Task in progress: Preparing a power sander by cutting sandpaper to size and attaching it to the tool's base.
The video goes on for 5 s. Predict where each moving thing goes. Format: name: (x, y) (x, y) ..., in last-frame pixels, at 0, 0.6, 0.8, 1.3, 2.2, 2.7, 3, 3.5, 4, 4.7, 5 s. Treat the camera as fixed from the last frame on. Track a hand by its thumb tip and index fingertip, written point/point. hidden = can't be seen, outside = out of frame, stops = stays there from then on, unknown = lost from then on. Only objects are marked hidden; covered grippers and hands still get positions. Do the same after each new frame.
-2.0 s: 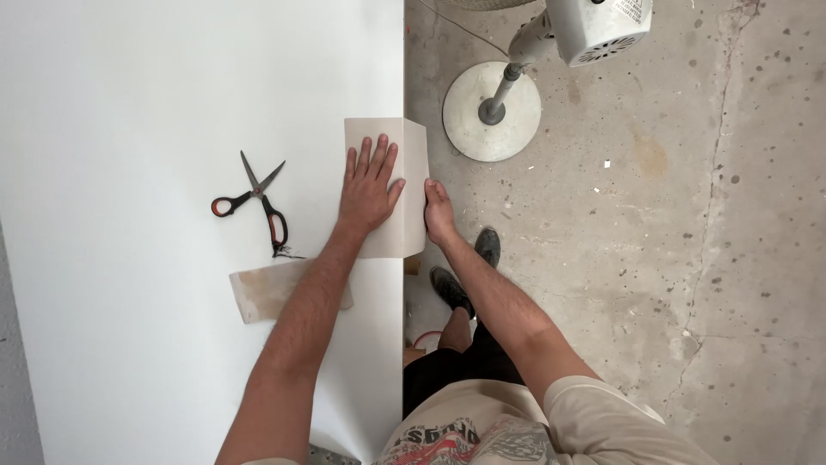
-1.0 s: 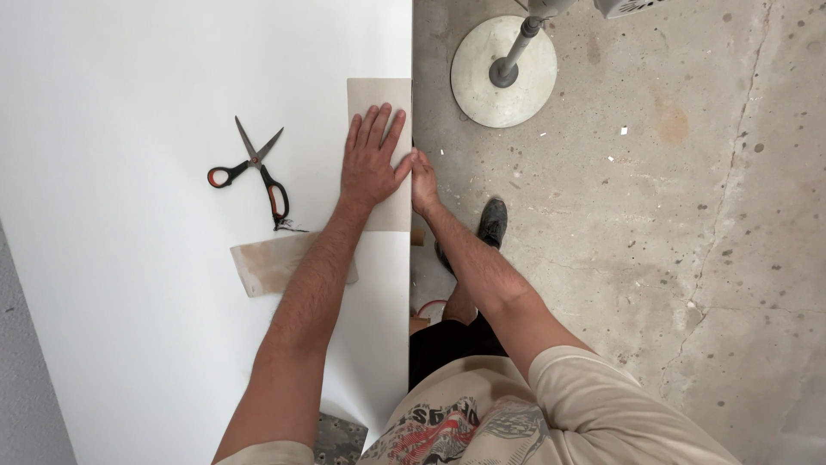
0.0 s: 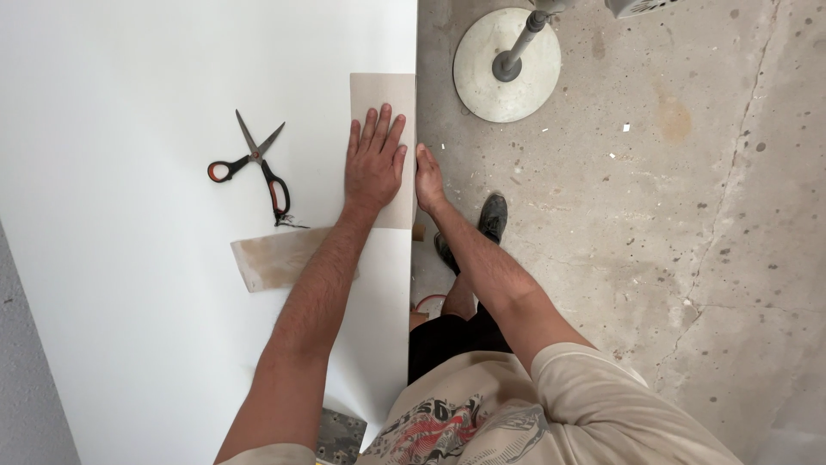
new sandpaper strip: (416, 155) (418, 158) (421, 154) (419, 154) (420, 151) (419, 159) (418, 162) (424, 171) (429, 156) (426, 146) (428, 177)
left hand: (406, 145)/(404, 115) (404, 145)/(401, 114) (404, 146)/(402, 114) (404, 146)/(400, 113) (405, 146)/(402, 114) (406, 146)/(402, 114) (406, 148)/(403, 115) (410, 148)/(405, 117) (420, 168)/(405, 134) stops
right hand: (422, 142)/(403, 151) (425, 145)/(415, 147) (430, 121)/(419, 124) (423, 124)/(409, 131) (429, 125)/(413, 133) (422, 127)/(410, 133) (426, 133)/(414, 139) (448, 169)/(414, 191) (436, 167)/(430, 171) (432, 160)/(422, 172) (438, 173)/(427, 185)

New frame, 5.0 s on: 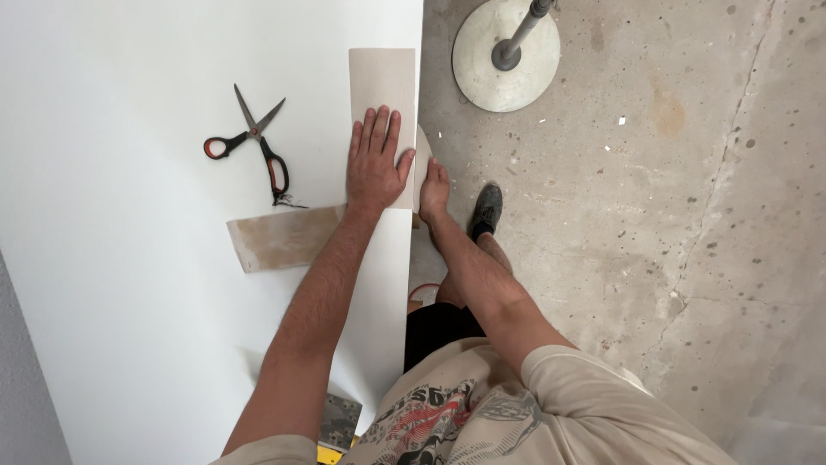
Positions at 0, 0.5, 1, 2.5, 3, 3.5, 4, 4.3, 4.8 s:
new sandpaper strip: (423, 161) (499, 187) (387, 144) (323, 411) (322, 384) (327, 257) (307, 202) (288, 218) (259, 240)
new sandpaper strip: (382, 127) (399, 138) (169, 315) (221, 304) stops
worn stained sandpaper strip: (287, 238) (287, 238) (287, 238) (287, 238) (287, 238) (287, 238) (294, 235) (226, 285) (226, 283)
left hand: (417, 149)/(400, 113) (420, 170)/(422, 143) (180, 358)/(156, 354) (308, 436)/(309, 427) (320, 397)/(310, 390) (328, 331)/(331, 321) (295, 258)/(302, 254) (247, 296)/(258, 282) (257, 326)/(257, 312)
right hand: (434, 157)/(422, 170) (522, 183)/(521, 184) (426, 141)/(417, 130) (331, 394)/(333, 384) (318, 381)/(317, 370) (317, 232)/(315, 232) (317, 188)/(320, 197) (292, 215)/(291, 221) (269, 228)/(268, 229)

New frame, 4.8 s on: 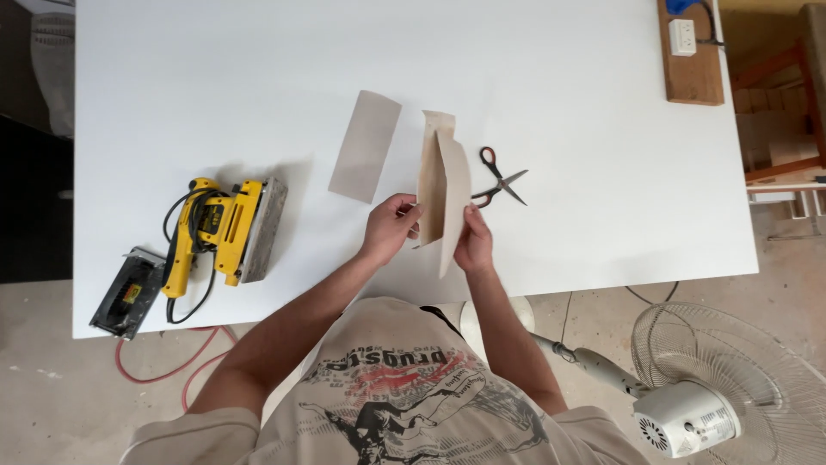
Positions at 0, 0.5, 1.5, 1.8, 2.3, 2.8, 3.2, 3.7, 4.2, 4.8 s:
new sandpaper strip: (454, 196) (434, 219) (370, 223) (366, 212) (334, 217) (325, 215) (301, 221) (327, 132) (270, 98) (270, 129)
worn stained sandpaper strip: (434, 178) (430, 195) stops
yellow power sander: (226, 232) (220, 225) (218, 232) (214, 229) (223, 232) (252, 236) (258, 246) (244, 236) (251, 234) (258, 235)
left hand: (420, 209)/(419, 204) (257, 212)/(244, 206) (209, 210)/(178, 190) (198, 194)/(184, 199) (202, 199)/(200, 204) (228, 204)/(237, 219) (217, 192)/(231, 191) (228, 182)/(232, 174) (234, 160)/(241, 160) (244, 162)/(248, 166)
right hand: (467, 206)/(463, 204) (453, 227)/(454, 222) (384, 234)/(382, 242) (382, 224)/(381, 234) (322, 217)/(312, 226) (331, 214)/(319, 208) (314, 217)/(308, 211) (342, 148)/(344, 143) (275, 122)/(283, 105) (282, 169)/(286, 159)

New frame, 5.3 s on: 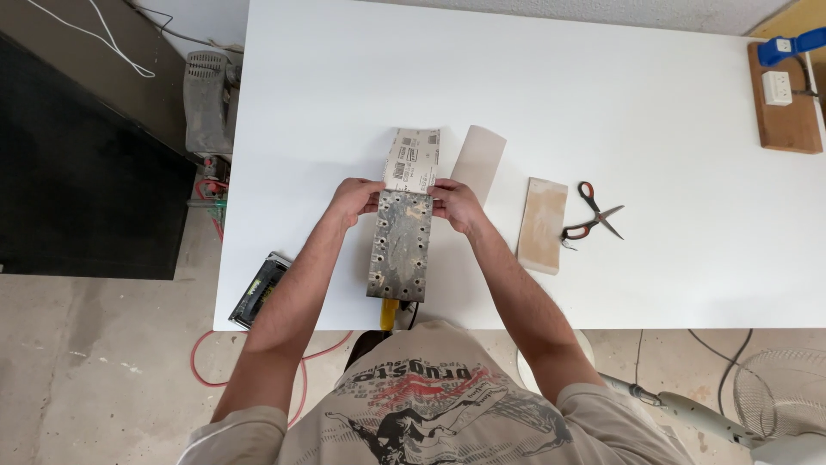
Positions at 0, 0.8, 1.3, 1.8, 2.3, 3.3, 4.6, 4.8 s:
right hand: (427, 189)/(429, 184) (425, 192)/(423, 186) (429, 196)/(427, 193) (423, 194)/(424, 196) (419, 194)/(423, 197) stops

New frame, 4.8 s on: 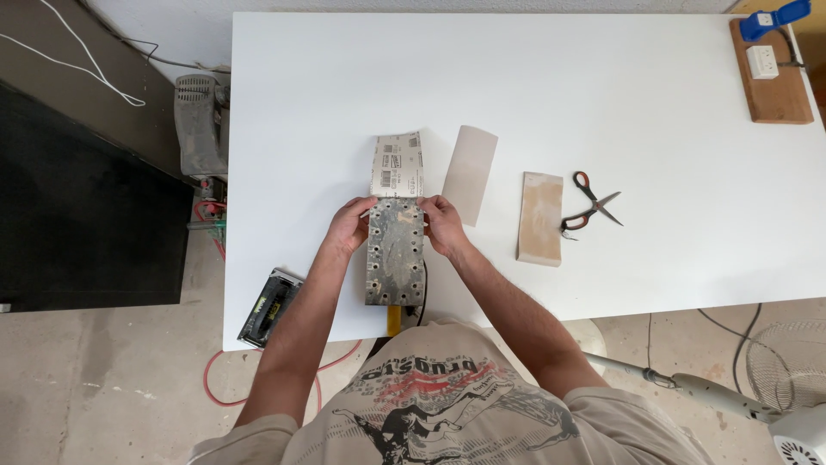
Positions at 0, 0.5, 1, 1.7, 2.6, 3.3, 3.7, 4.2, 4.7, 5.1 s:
new sandpaper strip: (396, 164) (397, 162) (398, 153) (396, 257) (404, 222) (401, 142) (407, 165) stops
yellow power sander: (395, 252) (393, 252) (392, 252) (395, 272) (396, 271) (393, 251) (403, 252) stops
left hand: (374, 199)/(366, 202) (378, 200)/(371, 200) (374, 201)/(370, 199) (385, 211)/(376, 197) (371, 202)/(378, 192) (375, 213)/(382, 211) (382, 222)/(388, 220) (385, 220)/(389, 218) (383, 224)/(388, 222) (384, 204)/(380, 212)
right hand: (418, 200)/(425, 207) (416, 198)/(421, 207) (412, 172)/(414, 157) (422, 248)/(412, 241) (427, 183)/(422, 189) (413, 186)/(412, 192) (420, 188)/(419, 193) (426, 191)/(425, 196) stops

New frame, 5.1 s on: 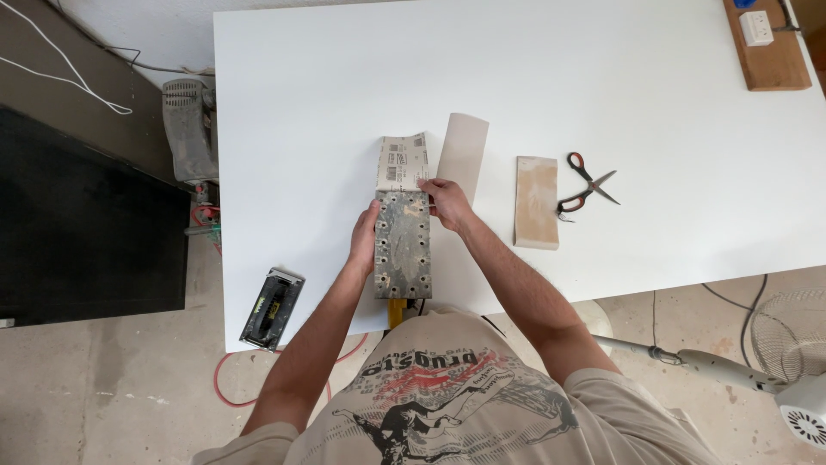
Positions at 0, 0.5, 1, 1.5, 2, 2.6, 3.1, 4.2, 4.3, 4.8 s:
new sandpaper strip: (403, 161) (403, 158) (412, 125) (404, 157) (405, 146) (404, 147) (403, 155) (397, 249) (397, 250) (404, 254)
yellow power sander: (401, 245) (401, 245) (400, 245) (401, 244) (397, 245) (399, 245) (397, 246) (395, 275) (396, 276) (401, 296)
left hand: (377, 198)/(374, 206) (377, 201)/(381, 206) (379, 201)/(377, 185) (376, 210)/(382, 207) (378, 214)/(382, 210) (377, 217)/(380, 211) (384, 193)/(381, 182) (379, 264)/(368, 254) (378, 269)/(371, 262) (380, 274)/(375, 258)
right hand: (420, 182)/(420, 189) (422, 178)/(417, 183) (421, 182)/(419, 179) (414, 183)/(414, 179) (412, 183)/(412, 179) (412, 183)/(414, 180) (416, 181)/(414, 177) (419, 262)/(423, 259) (421, 266)/(424, 262) (419, 300)/(426, 277)

